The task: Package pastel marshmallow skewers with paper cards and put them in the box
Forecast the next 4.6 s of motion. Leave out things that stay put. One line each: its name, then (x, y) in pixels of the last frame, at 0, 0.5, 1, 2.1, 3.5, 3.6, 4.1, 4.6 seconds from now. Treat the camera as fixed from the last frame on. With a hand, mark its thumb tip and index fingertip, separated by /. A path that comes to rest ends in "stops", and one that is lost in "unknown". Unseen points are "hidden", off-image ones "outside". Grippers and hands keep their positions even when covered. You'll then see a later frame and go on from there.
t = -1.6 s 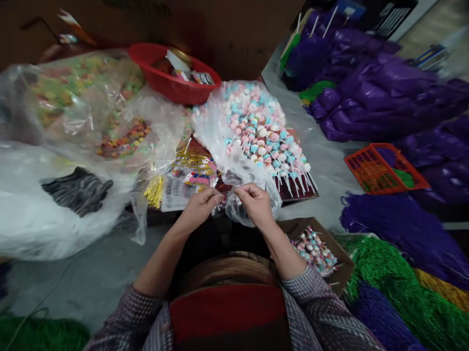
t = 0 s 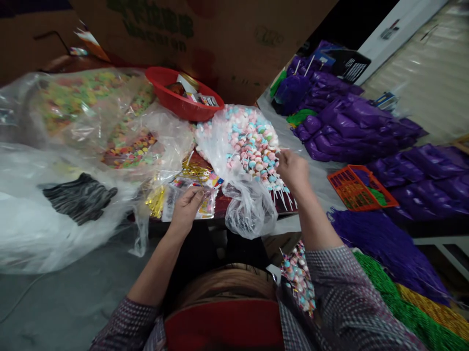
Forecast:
pastel marshmallow skewer: (264, 159) (250, 178) (251, 190) (244, 206) (245, 197) (244, 197) (235, 192) (239, 200)
clear wrapper with colorful printed label: (205, 188) (204, 190) (207, 195) (212, 205) (216, 171) (213, 166) (220, 155) (225, 164)
left hand: (204, 191)/(206, 192) (202, 194)/(205, 195) (205, 200)/(207, 199) (208, 205)/(215, 204) (246, 191)/(230, 159) (245, 188)/(220, 148) (248, 183)/(246, 176) (252, 188)/(251, 188)
right hand: (278, 156)/(274, 160) (269, 198)/(266, 202) (273, 206)/(268, 208) (275, 215)/(270, 214) (258, 217)/(253, 221) (256, 217)/(252, 222) (249, 213)/(240, 218) (248, 222)/(243, 222)

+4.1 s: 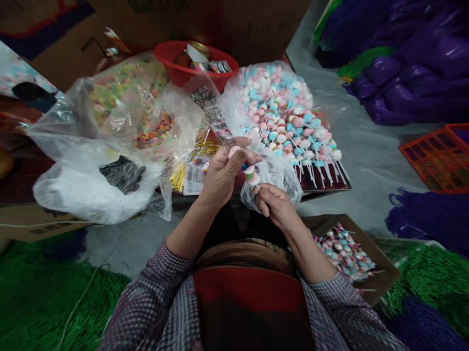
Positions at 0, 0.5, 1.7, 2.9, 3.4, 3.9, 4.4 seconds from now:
pastel marshmallow skewer: (245, 166) (248, 174) (258, 189) (266, 175) (255, 177) (247, 172) (248, 180)
clear wrapper with colorful printed label: (221, 125) (224, 134) (228, 154) (252, 135) (252, 134) (243, 136) (244, 144)
left hand: (244, 151)/(249, 145) (249, 157)/(255, 159) (248, 151)/(258, 159) (268, 143)/(267, 135) (243, 133)/(247, 145) unknown
right hand: (259, 187)/(252, 193) (256, 196)/(254, 197) (276, 209)/(266, 210) (283, 190)/(272, 198) (269, 191)/(261, 194) (247, 177)/(244, 182) (241, 188)/(242, 176)

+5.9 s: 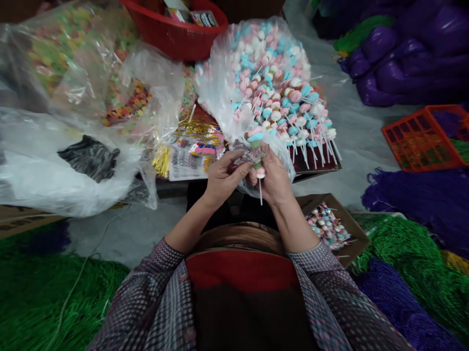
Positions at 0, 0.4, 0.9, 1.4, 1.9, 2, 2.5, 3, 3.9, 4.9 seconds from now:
pastel marshmallow skewer: (257, 154) (254, 153) (249, 162) (246, 169) (241, 161) (241, 159) (250, 155) (252, 151) (249, 154) (243, 157)
clear wrapper with colorful printed label: (245, 156) (240, 150) (221, 139) (239, 145) (227, 137) (226, 138) (225, 142) (228, 156) (237, 168) (235, 173)
left hand: (251, 167)/(247, 155) (249, 161)/(251, 159) (216, 138)/(219, 147) (244, 152)/(241, 147) (221, 128)/(223, 149) (217, 128)/(219, 146) (225, 138)/(216, 150) (232, 152)/(228, 155) (242, 174)/(245, 174) (239, 175)/(240, 180)
right hand: (263, 142)/(246, 146) (260, 150)/(240, 153) (250, 152)/(241, 167) (244, 158)/(238, 173) (238, 164)/(239, 147) (239, 163)/(237, 147) (240, 161)/(241, 145) (254, 144)/(247, 140) (250, 142)/(244, 132) (250, 147)/(248, 132)

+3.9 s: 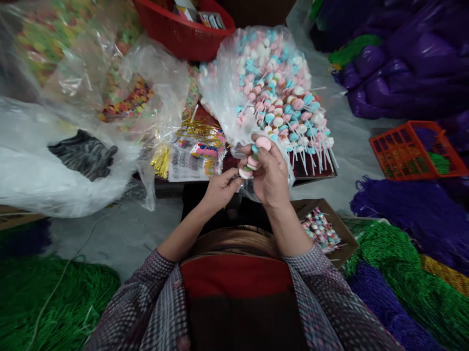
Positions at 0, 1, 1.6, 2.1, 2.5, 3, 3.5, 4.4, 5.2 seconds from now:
clear wrapper with colorful printed label: (240, 172) (238, 176) (238, 177) (239, 181) stops
left hand: (245, 178)/(247, 178) (243, 178)/(242, 184) (245, 179)/(243, 185) (249, 182)/(246, 189) (247, 181)/(242, 190) (246, 181)/(242, 190) (245, 181)/(244, 185) stops
right hand: (258, 147)/(250, 136) (258, 152)/(255, 137) (263, 148)/(260, 145) (281, 140)/(270, 138) (274, 140)/(266, 130) (265, 141)/(259, 134) (261, 146)/(254, 138) (236, 179)/(233, 162) (236, 172)/(232, 168)

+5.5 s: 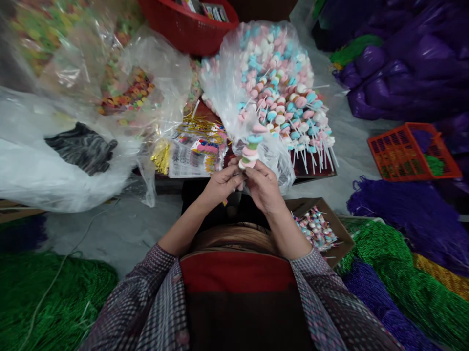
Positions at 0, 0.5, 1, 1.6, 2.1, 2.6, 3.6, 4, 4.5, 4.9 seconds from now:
pastel marshmallow skewer: (252, 147) (247, 141) (256, 147) (258, 148) (257, 150) (243, 159) (233, 151) (241, 141) (270, 126) (261, 129)
clear wrapper with colorful printed label: (237, 178) (237, 177) (241, 174) (243, 175) (244, 174) (231, 154) (212, 149) (222, 160) (238, 160) (239, 160)
left hand: (245, 176)/(247, 177) (246, 179)/(251, 162) (251, 180)/(250, 153) (250, 181)/(249, 154) (249, 182)/(250, 157) (240, 162)/(238, 140) (213, 142)/(220, 142) (213, 131)/(219, 132) (233, 155)/(228, 151) (232, 154)/(223, 154)
right hand: (244, 167)/(237, 161) (242, 170)/(238, 176) (246, 167)/(242, 169) (248, 168)/(245, 166) (250, 166)/(244, 165) (249, 171)/(245, 176) (245, 172)/(241, 176) (233, 171)/(233, 164) (259, 155)/(261, 166) (248, 160)/(253, 162)

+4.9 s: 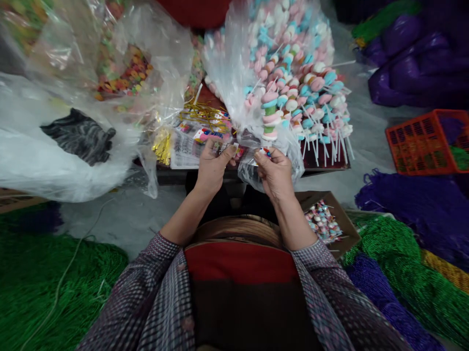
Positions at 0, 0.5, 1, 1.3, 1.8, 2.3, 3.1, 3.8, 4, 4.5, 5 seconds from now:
pastel marshmallow skewer: (270, 115) (268, 114) (311, 108) (264, 116) (260, 118) (271, 155) (310, 141) (246, 126) (243, 124) (239, 143) (308, 141)
clear wrapper with colorful printed label: (244, 151) (245, 151) (236, 149) (239, 152) (231, 149) (222, 141) (224, 140) (232, 147) (233, 148) (230, 152) (227, 140)
left hand: (237, 145)/(227, 144) (236, 141)/(231, 152) (220, 128)/(220, 148) (227, 134)/(222, 152) (217, 131)/(219, 149) (205, 125)/(215, 144) (206, 121)/(210, 143) (223, 128)/(220, 145) (223, 128)/(222, 144) (231, 135)/(226, 150) (210, 123)/(213, 142)
right hand: (254, 150)/(259, 153) (261, 148)/(261, 151) (276, 141)/(271, 143) (256, 154)/(256, 145) (264, 151)/(263, 151) (288, 179)/(282, 180) (314, 175)/(305, 174) (274, 159)/(261, 154) (270, 156)/(260, 156) (256, 163)/(250, 170) (310, 174)/(299, 177)

